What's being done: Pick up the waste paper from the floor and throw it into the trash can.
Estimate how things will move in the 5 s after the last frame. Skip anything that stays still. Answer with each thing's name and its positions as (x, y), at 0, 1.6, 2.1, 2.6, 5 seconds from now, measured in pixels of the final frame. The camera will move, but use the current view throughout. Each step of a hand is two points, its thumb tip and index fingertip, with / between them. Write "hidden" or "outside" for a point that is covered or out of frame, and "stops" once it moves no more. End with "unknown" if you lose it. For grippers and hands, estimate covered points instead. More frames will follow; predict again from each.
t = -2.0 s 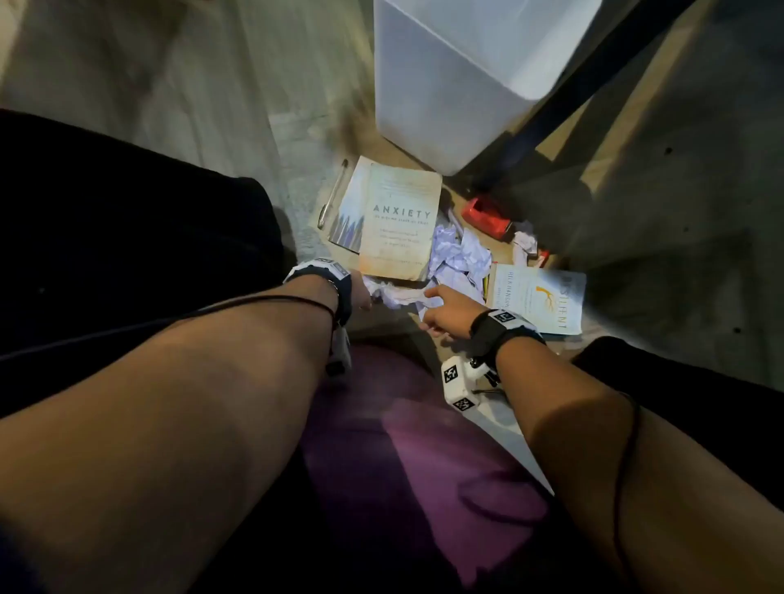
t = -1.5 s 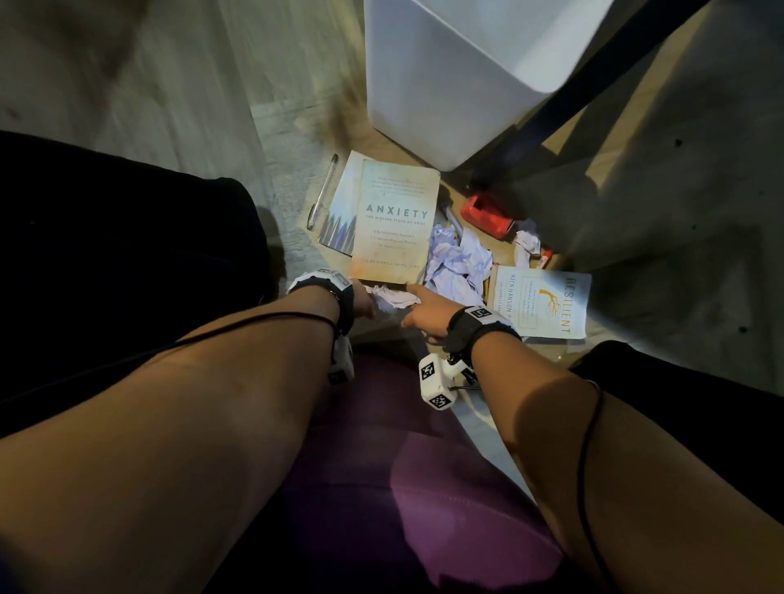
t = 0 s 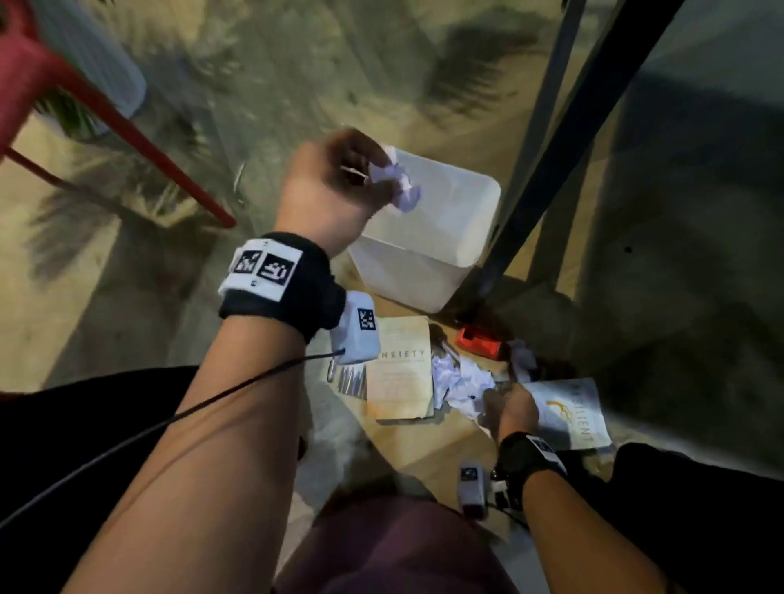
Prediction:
crumpled paper: (473, 376) (473, 376) (474, 383) (463, 362) hidden
left hand: (399, 184)/(382, 175) (352, 162)/(357, 186) unknown
right hand: (491, 393)/(494, 399) (473, 298)/(473, 303) (482, 426)/(480, 404) (476, 377)/(461, 360) (493, 356)/(497, 353)

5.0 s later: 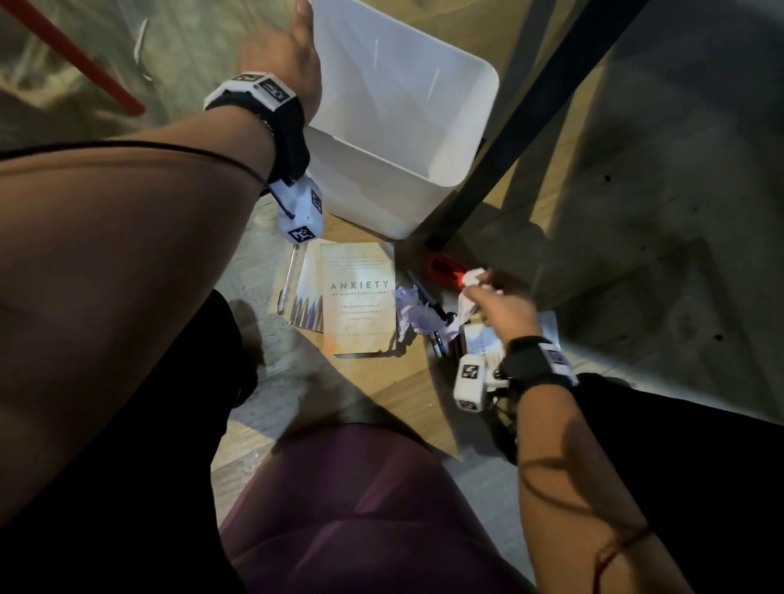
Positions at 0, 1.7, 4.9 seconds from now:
crumpled paper: (426, 318) (436, 304) hidden
left hand: (298, 40)/(283, 5) (261, 78)/(235, 58) unknown
right hand: (465, 291)/(469, 288) (429, 309)/(437, 295) (474, 313)/(476, 294)

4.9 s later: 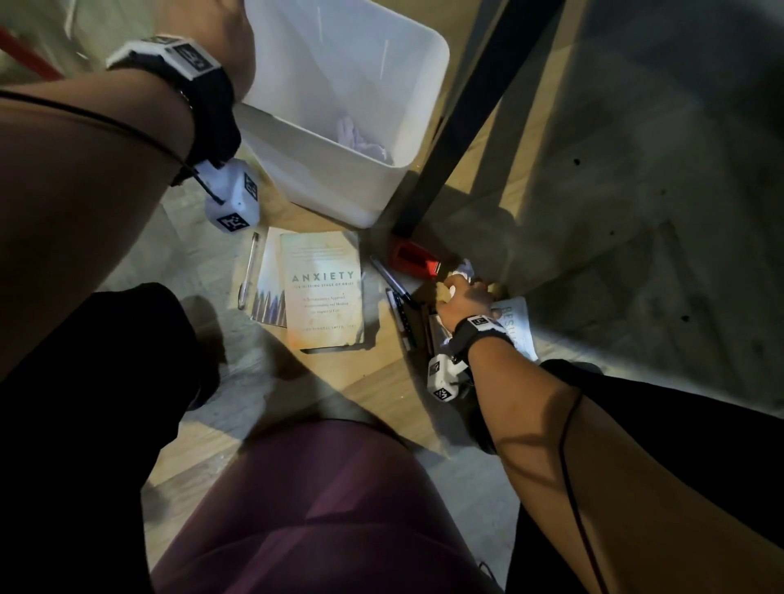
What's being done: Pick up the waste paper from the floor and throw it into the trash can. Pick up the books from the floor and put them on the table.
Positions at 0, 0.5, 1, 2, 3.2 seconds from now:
cream Anxiety book: (322, 290) (322, 290) (322, 290) (316, 360) (278, 362)
crumpled paper: (461, 274) (414, 70) hidden hidden hidden
right hand: (442, 303)/(445, 283) (407, 128)/(405, 113) (334, 228)/(346, 243) (379, 384)/(371, 364) (283, 291)/(288, 279)

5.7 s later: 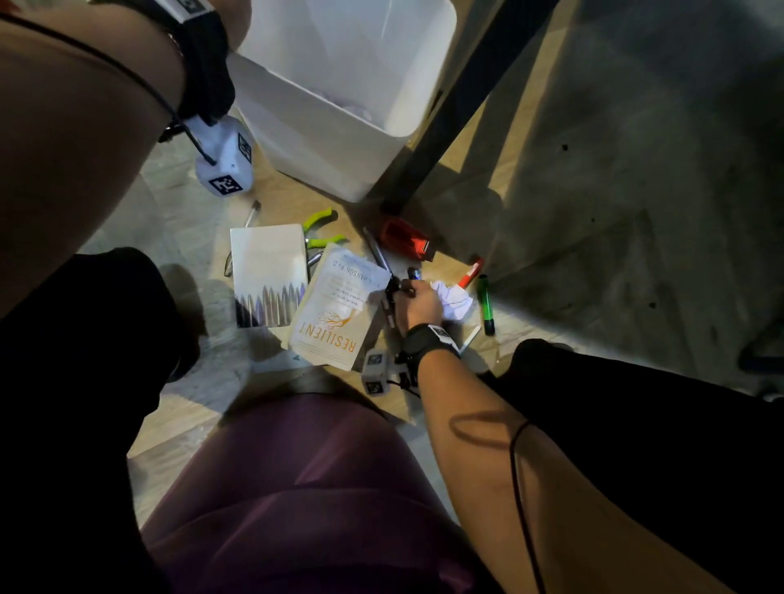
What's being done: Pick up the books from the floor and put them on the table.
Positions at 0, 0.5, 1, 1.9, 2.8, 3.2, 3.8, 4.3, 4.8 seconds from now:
white Resilient book: hidden (337, 309) (337, 309) (337, 309) (340, 311) (343, 278) (339, 290) hidden hidden

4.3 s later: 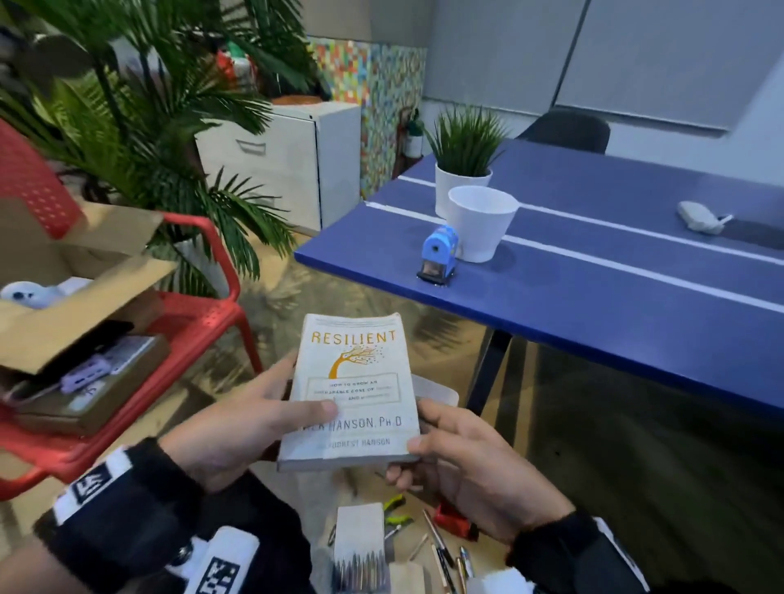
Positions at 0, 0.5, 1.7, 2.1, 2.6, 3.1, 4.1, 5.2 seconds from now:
cream Anxiety book: (404, 579) (404, 579) (404, 579) (404, 579) outside (389, 592) (428, 452) (373, 204)
white Resilient book: (352, 389) (375, 208) (366, 254) stops
left hand: (339, 418)/(347, 363) (346, 217)/(346, 204) (331, 311)/(338, 301) (367, 471)/(364, 475) outside outside (400, 421)/(387, 410) (342, 213)/(334, 207)
right hand: (403, 446)/(375, 411) (376, 241)/(370, 226) (405, 374)/(403, 377) (424, 532)/(422, 539) outside (413, 589)/outside (465, 490)/(453, 467) (362, 222)/(380, 215)

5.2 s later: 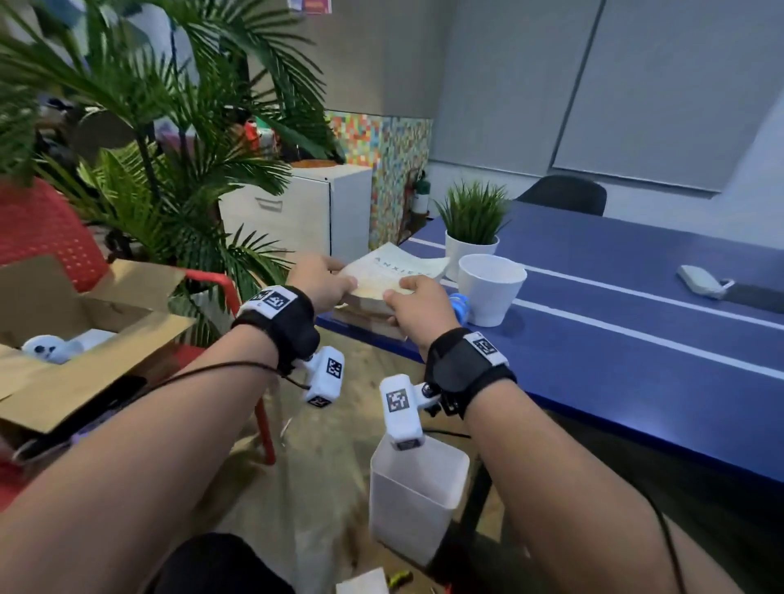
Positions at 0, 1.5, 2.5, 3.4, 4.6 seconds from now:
cream Anxiety book: (390, 274) (387, 322) stops
small book with pen-pattern cover: (363, 584) (363, 584) outside (409, 591) (390, 277)
left hand: (359, 281)/(351, 274) (345, 321)/(344, 294) outside outside (353, 274)/(358, 271)
right hand: (379, 291)/(395, 282) (396, 368)/(394, 357) outside outside (402, 308)/(399, 292)

